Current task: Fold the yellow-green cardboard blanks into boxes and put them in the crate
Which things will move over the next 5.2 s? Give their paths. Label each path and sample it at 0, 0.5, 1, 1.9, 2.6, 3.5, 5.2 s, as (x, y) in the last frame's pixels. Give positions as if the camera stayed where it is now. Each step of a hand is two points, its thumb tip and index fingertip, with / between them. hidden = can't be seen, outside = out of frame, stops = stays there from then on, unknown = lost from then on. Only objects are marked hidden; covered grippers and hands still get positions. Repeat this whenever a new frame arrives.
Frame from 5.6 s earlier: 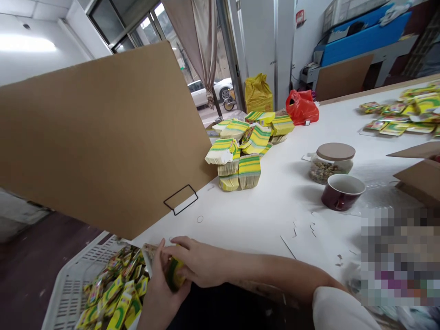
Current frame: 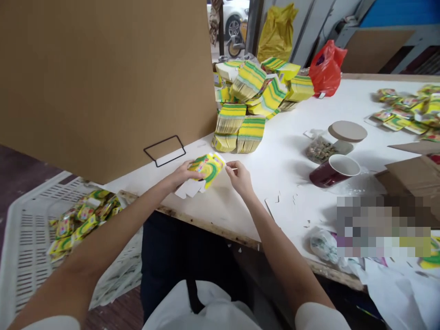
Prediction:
stack of yellow-green cardboard blanks: (203, 173) (204, 162) (214, 161) (217, 162) (217, 163) hidden (213, 183)
left hand: (206, 175)/(200, 163) (206, 158)/(208, 159) (222, 168)/(203, 160) (226, 169)/(202, 159) (220, 165)/(198, 162) unknown
right hand: (227, 167)/(227, 166) (217, 172)/(218, 171) (226, 169)/(223, 169) (231, 169)/(229, 170) (229, 160)/(226, 176) (227, 160)/(226, 173) (241, 155)/(242, 164)

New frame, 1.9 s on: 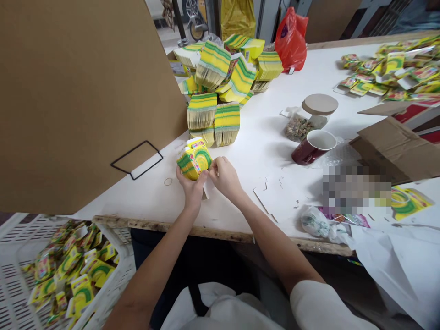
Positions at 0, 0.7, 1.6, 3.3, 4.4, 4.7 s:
stack of yellow-green cardboard blanks: (196, 162) (195, 164) hidden (195, 187) (215, 205) (224, 213)
right hand: (212, 167)/(210, 169) (206, 160)/(208, 176) (205, 159)/(207, 173) (218, 152)/(221, 160) (253, 138)/(249, 151) (248, 135)/(249, 150)

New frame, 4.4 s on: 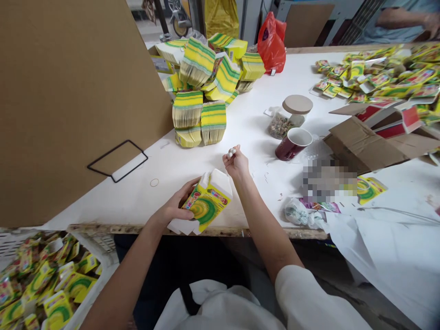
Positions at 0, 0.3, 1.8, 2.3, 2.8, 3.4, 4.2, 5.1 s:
stack of yellow-green cardboard blanks: (204, 204) (213, 210) (185, 197) (181, 196) (197, 193) (203, 200) (195, 199) (193, 197)
thin rubber band: hidden hidden hidden hidden hidden (230, 171) (206, 164) hidden
left hand: (192, 215)/(203, 179) (206, 228)/(210, 182) (169, 204)/(187, 195) (159, 196)/(169, 191) (181, 194)/(203, 184) (194, 206)/(216, 182) (186, 204)/(209, 181) (182, 203)/(207, 181)
right hand: (239, 136)/(235, 149) (234, 134)/(235, 148) (203, 161)/(212, 167) (206, 155)/(213, 162) (228, 135)/(229, 148) (245, 132)/(243, 147) (208, 167)/(210, 164) (213, 162)/(220, 169)

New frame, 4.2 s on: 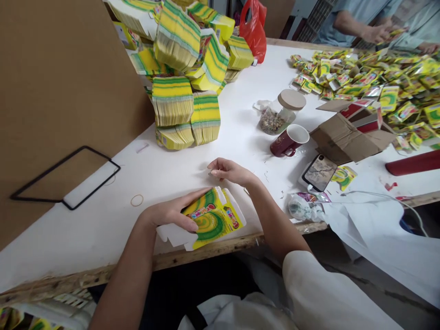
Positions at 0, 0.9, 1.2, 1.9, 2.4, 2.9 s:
stack of yellow-green cardboard blanks: (206, 219) (201, 217) (203, 219) (203, 215) (151, 216) (147, 214)
thin rubber band: (205, 171) hidden hidden hidden (239, 159) (239, 159)
left hand: (195, 228)/(213, 190) (190, 229)/(209, 190) (191, 228)/(208, 192) (195, 226)/(208, 190) (149, 217)/(161, 209) (126, 203)/(123, 176)
right hand: (208, 174)/(210, 169) (218, 169)/(224, 174) (229, 156)/(229, 155) (224, 159)/(220, 158) (214, 168)/(211, 167) (214, 169)/(210, 164)

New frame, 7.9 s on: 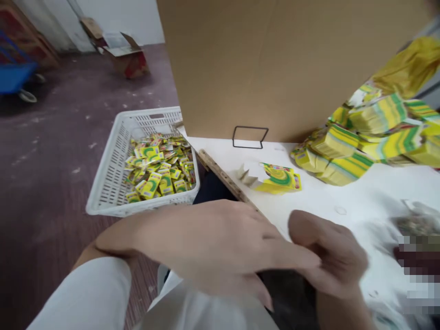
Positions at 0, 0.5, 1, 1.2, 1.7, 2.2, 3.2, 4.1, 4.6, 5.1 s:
stack of yellow-green cardboard blanks: (272, 178) (272, 178) (272, 178) (272, 178) (272, 174) (261, 170) (256, 173) stops
yellow-green cardboard box: hidden hidden hidden hidden hidden hidden (258, 165) (213, 197) (239, 205) (241, 220)
right hand: (283, 254)/(302, 258) (274, 216)/(285, 231) (318, 190)/(322, 190) (319, 193)/(317, 196) (296, 178)/(280, 180) unknown

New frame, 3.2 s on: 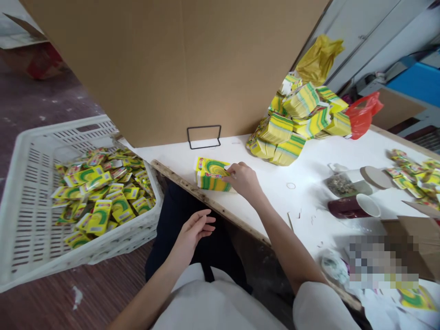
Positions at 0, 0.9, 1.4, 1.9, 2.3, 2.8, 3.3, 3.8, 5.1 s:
yellow-green cardboard box: (216, 168) (169, 219) (200, 217) (208, 230) (212, 242) (206, 232) (204, 226) hidden hidden
yellow-green cardboard box: hidden hidden hidden hidden hidden hidden hidden (215, 167) (195, 244)
left hand: (209, 215)/(211, 212) (157, 214)/(181, 210) (177, 211)/(189, 211) (214, 250)/(210, 218) (212, 254)/(216, 231) (204, 243)/(205, 221) (203, 238)/(199, 214) (182, 217)/(186, 210) (184, 256)/(194, 211)
right hand: (221, 177)/(226, 175) (181, 244)/(189, 230) (215, 225)/(213, 228) (219, 235)/(232, 208) (213, 236)/(207, 213) (216, 237)/(210, 217) (207, 240)/(211, 206) (224, 174)/(226, 172) (218, 240)/(202, 248)

